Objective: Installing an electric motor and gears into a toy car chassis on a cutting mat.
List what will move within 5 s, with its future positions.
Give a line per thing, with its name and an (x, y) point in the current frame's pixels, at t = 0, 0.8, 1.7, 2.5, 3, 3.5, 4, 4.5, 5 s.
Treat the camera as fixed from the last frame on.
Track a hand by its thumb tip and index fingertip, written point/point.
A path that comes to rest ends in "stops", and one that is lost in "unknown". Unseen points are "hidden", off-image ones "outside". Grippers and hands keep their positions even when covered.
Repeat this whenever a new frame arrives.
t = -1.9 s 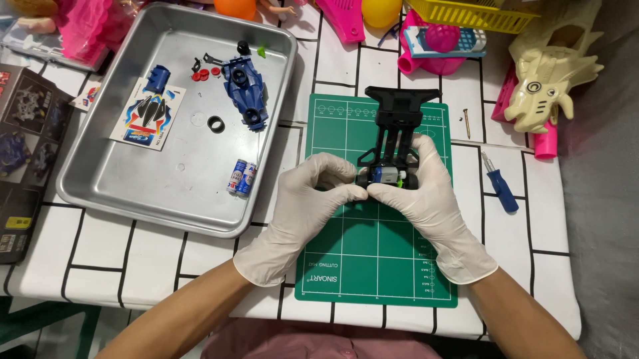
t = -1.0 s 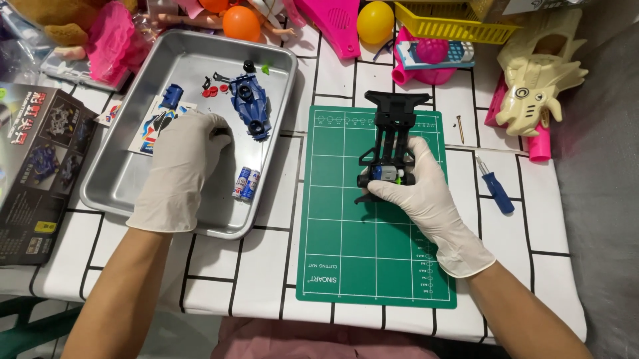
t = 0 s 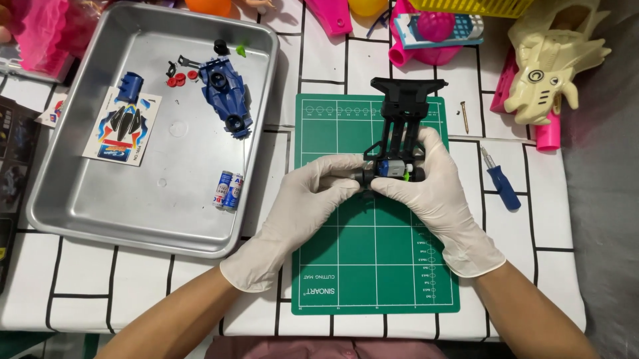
black toy car chassis with motor: (400, 135) (396, 138) (393, 139) (393, 139) (390, 143) (386, 143) stops
left hand: (361, 185)/(365, 159) (359, 191)/(356, 165) (355, 189)/(355, 167) (359, 192)/(356, 167) (357, 193)/(352, 168) (354, 192)/(348, 167) stops
right hand: (366, 183)/(394, 138) (359, 183)/(387, 142) (358, 184)/(386, 146) (358, 182)/(384, 144) (356, 186)/(382, 145) (351, 187)/(378, 145) stops

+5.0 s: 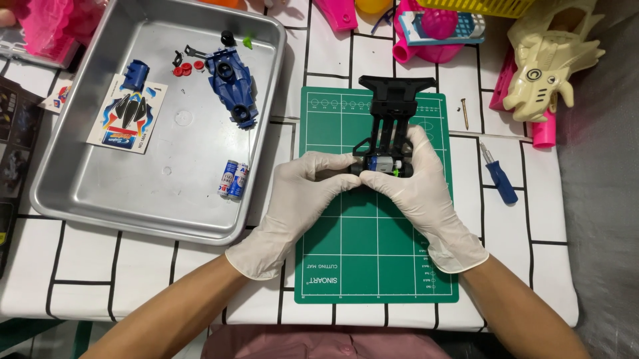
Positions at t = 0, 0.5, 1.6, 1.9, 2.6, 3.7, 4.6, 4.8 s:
right hand: (356, 175)/(382, 136) (355, 174)/(381, 137) (356, 176)/(381, 135) (356, 178)/(378, 138) (358, 181)/(379, 138) (390, 176)/(374, 135) (393, 180)/(380, 141) (394, 181)/(382, 141)

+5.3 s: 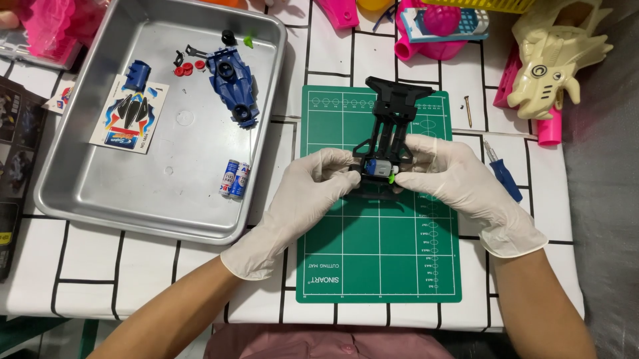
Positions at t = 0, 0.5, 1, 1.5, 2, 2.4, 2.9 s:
black toy car chassis with motor: (387, 139) (387, 138) (382, 142) (383, 142) (366, 150) stops
left hand: (362, 177)/(361, 164) (361, 174)/(359, 161) (366, 179)/(364, 165) (362, 180)/(361, 167) (370, 177)/(365, 172) (370, 181)/(364, 179) (370, 183)/(367, 179)
right hand: (392, 184)/(383, 140) (391, 180)/(382, 136) (386, 188)/(378, 146) (380, 190)/(373, 149) (371, 189)/(362, 147) (361, 186)/(364, 155) (362, 185)/(364, 153)

